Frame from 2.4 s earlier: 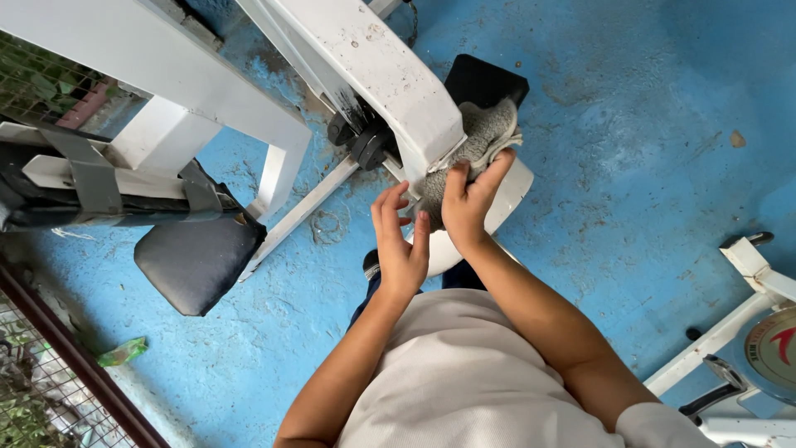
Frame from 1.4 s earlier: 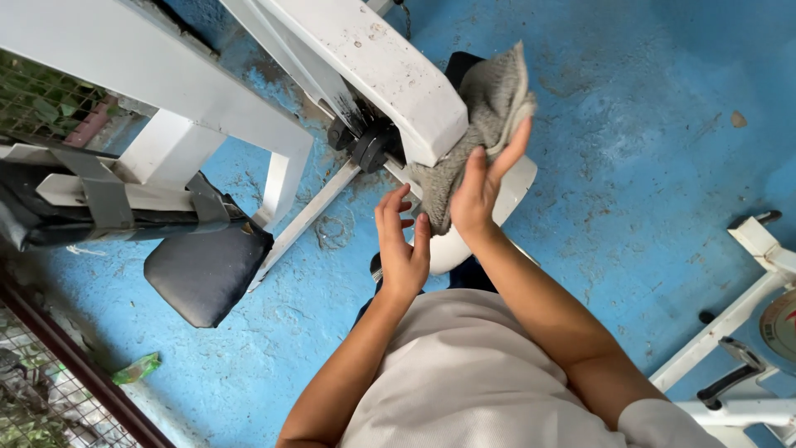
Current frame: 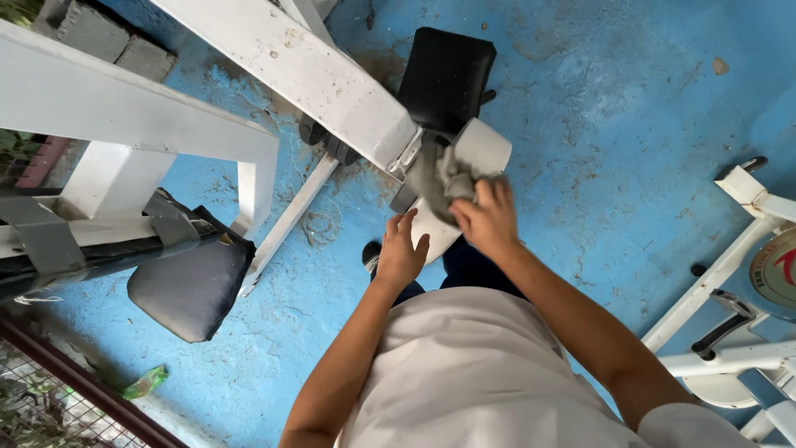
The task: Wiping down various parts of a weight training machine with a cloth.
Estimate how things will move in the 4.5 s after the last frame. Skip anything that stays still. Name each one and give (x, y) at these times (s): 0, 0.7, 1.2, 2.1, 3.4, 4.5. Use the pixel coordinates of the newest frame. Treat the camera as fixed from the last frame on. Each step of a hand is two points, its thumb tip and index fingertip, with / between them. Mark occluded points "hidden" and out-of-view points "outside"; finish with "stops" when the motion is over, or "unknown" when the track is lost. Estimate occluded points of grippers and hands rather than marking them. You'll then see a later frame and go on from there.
grey knitted cloth: (442, 178) (453, 159) (471, 137) (448, 181) (452, 145) (444, 169)
left hand: (425, 238)/(413, 212) (459, 249)/(418, 209) (460, 237)/(425, 203) (429, 263)/(404, 220) (415, 261)/(383, 216) (421, 270)/(388, 224)
right hand: (448, 208)/(456, 208) (445, 197)/(441, 175) (466, 160)/(464, 141) (439, 221)/(440, 198) (455, 172)/(447, 153) (440, 207)/(435, 186)

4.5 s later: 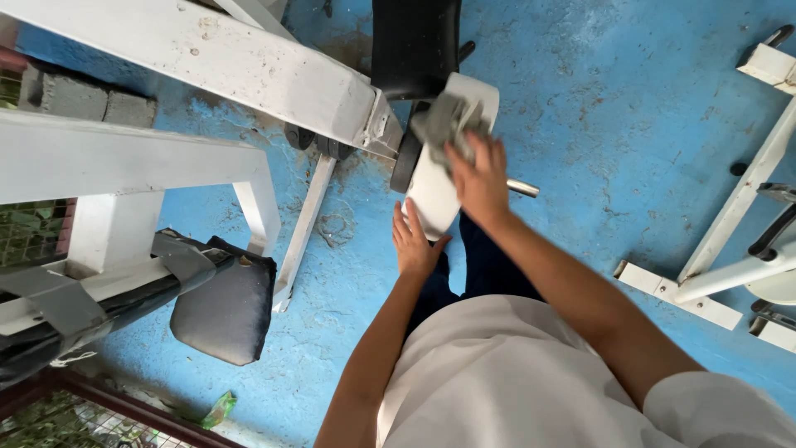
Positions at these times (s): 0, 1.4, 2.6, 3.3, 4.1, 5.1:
grey knitted cloth: (450, 126) (457, 111) (443, 147) (470, 172) (471, 141) (493, 97)
left hand: (452, 238)/(407, 200) (447, 240)/(390, 208) (427, 221)/(395, 195) (500, 224)/(457, 202) (517, 190)/(479, 155) (506, 197)/(462, 184)
right hand: (456, 166)/(446, 145) (463, 135)/(455, 116) (453, 180)/(449, 149) (493, 198)/(474, 182) (493, 166)/(483, 155) (509, 107)/(481, 88)

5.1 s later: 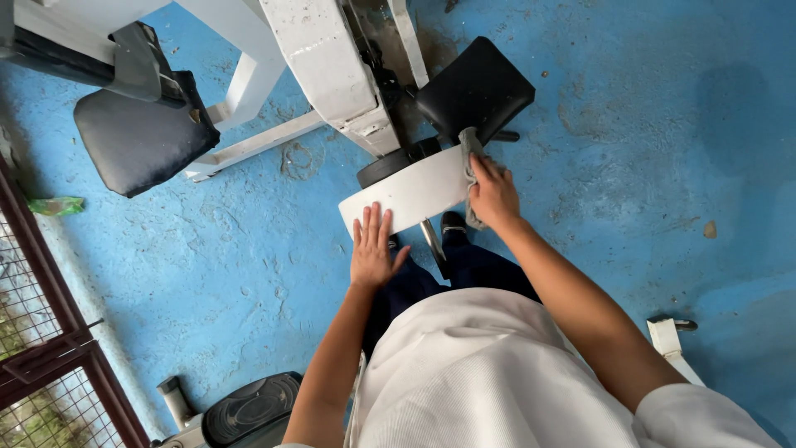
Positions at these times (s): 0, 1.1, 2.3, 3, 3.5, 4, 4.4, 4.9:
grey knitted cloth: (473, 168) (452, 172) (446, 168) (437, 173) (445, 184) (433, 189) (393, 208) (477, 206)
left hand: (412, 248)/(388, 209) (395, 239)/(383, 209) (421, 229)/(410, 196) (410, 225)/(392, 197) (411, 219)/(397, 192) (360, 248)/(345, 222) (345, 259)/(328, 244) (455, 236)/(424, 226)
right hand: (476, 186)/(470, 153) (440, 203)/(438, 169) (446, 196)/(434, 169) (434, 204)/(422, 173) (447, 203)/(442, 171) (435, 207)/(418, 184) (397, 242)/(377, 226) (487, 209)/(470, 186)

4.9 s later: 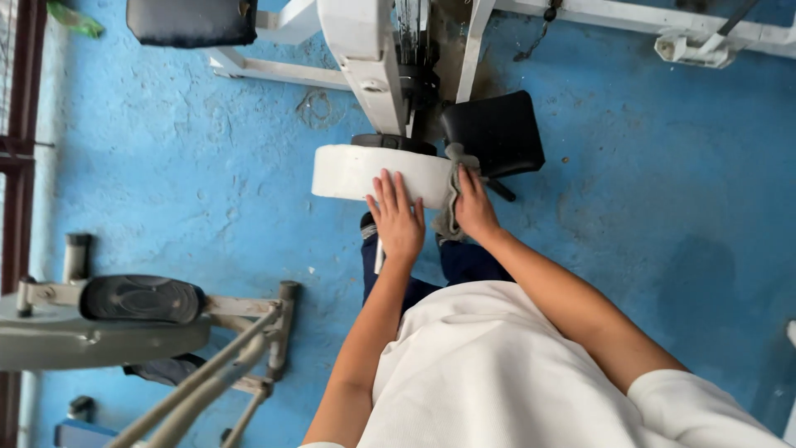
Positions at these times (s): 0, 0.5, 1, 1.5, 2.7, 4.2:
grey knitted cloth: (454, 187) (467, 179) (445, 183) (522, 151) (547, 91) (556, 80)
left hand: (420, 200)/(398, 173) (438, 202)/(414, 176) (419, 204)/(394, 190) (463, 166)/(434, 155) (510, 125)/(473, 128) (563, 112)/(524, 110)
right hand: (461, 194)/(458, 164) (478, 206)/(455, 192) (450, 206)/(430, 192) (524, 152)/(508, 136) (559, 87)/(534, 95) (567, 83)/(543, 96)

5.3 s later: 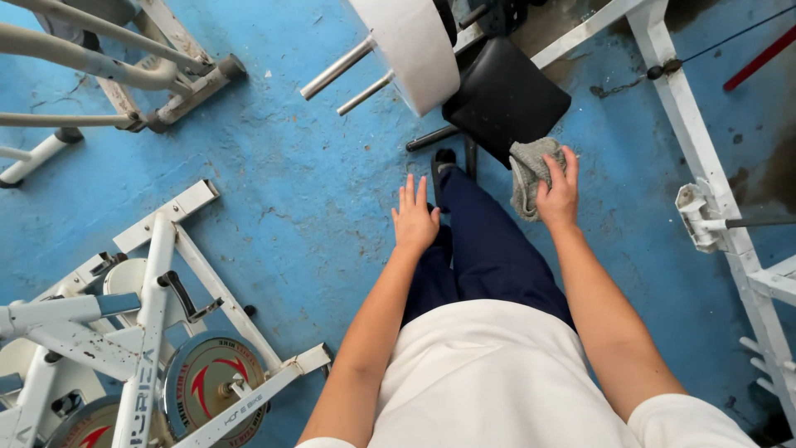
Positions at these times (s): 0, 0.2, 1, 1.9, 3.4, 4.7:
grey knitted cloth: (534, 173) (534, 172) (632, 105) (709, 2) outside outside
left hand: (438, 213)/(423, 179) (436, 218)/(420, 184) (654, 119)/(617, 67) (697, 4)/outside outside outside
right hand: (541, 181)/(543, 156) (542, 179)/(546, 154) (629, 94)/(642, 71) (670, 95)/outside outside outside

